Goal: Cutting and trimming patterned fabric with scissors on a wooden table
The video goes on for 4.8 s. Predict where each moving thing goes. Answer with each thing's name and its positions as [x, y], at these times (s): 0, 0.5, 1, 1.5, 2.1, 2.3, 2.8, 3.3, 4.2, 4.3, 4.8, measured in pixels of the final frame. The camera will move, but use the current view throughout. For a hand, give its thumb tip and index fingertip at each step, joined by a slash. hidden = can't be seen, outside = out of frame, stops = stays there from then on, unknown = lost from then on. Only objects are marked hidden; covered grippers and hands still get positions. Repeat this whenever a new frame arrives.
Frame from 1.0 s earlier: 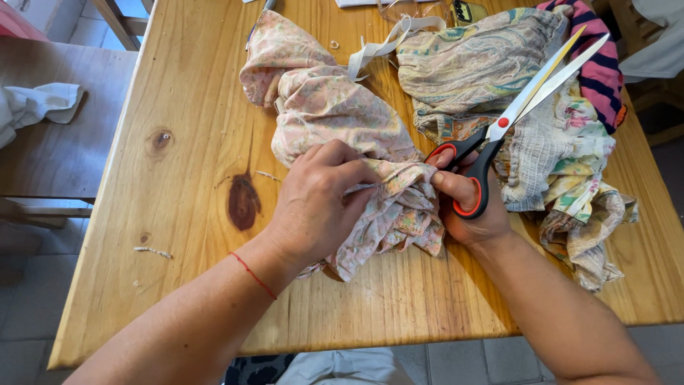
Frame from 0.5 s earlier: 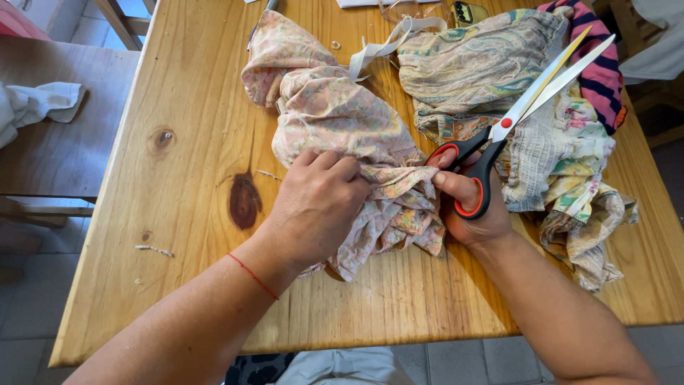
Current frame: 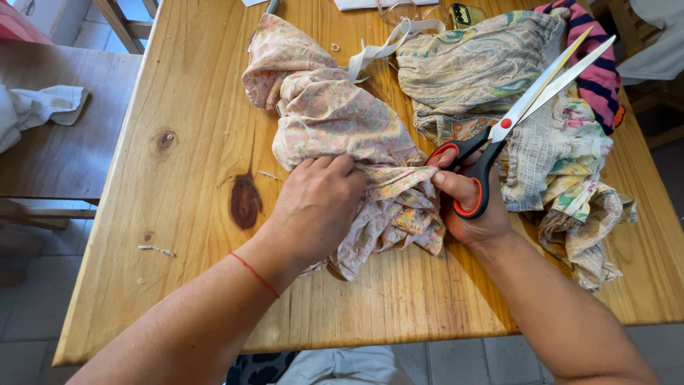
scissors with black and red handles: [503, 126] [507, 127] [514, 129] [508, 126] [441, 134] [436, 132] [435, 133] [442, 133] stops
left hand: [354, 194]/[352, 195] [336, 161]/[343, 158] [336, 162]/[341, 157] [337, 165]/[342, 163] [374, 206]/[372, 170] [356, 221]/[384, 178] [250, 159]/[249, 151] [357, 169]/[344, 123] [397, 229]/[386, 215] [389, 215]/[373, 219] [376, 215]/[364, 198]
right hand: [432, 177]/[441, 162] [434, 173]/[445, 160] [435, 173]/[448, 160] [439, 162]/[449, 151] [461, 173]/[476, 152] [462, 168]/[475, 142] [460, 169]/[473, 146] [410, 180]/[411, 173] [407, 190]/[402, 203] [402, 193]/[399, 208] [409, 189]/[407, 211]

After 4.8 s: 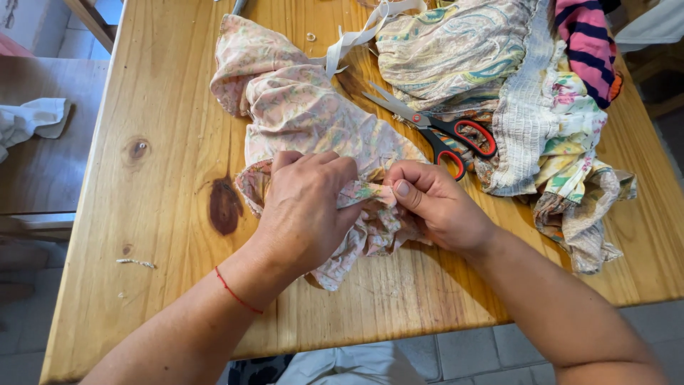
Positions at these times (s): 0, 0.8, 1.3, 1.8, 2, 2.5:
left hand: [359, 209]/[345, 193] [365, 195]/[356, 206] [390, 208]/[369, 214] [374, 209]/[369, 205] [338, 195]/[370, 177] [383, 221]/[396, 195]
right hand: [389, 181]/[390, 204] [379, 212]/[380, 196] [423, 179]/[428, 183] [403, 187]/[426, 191] [404, 181]/[411, 181] [392, 192]/[403, 193]

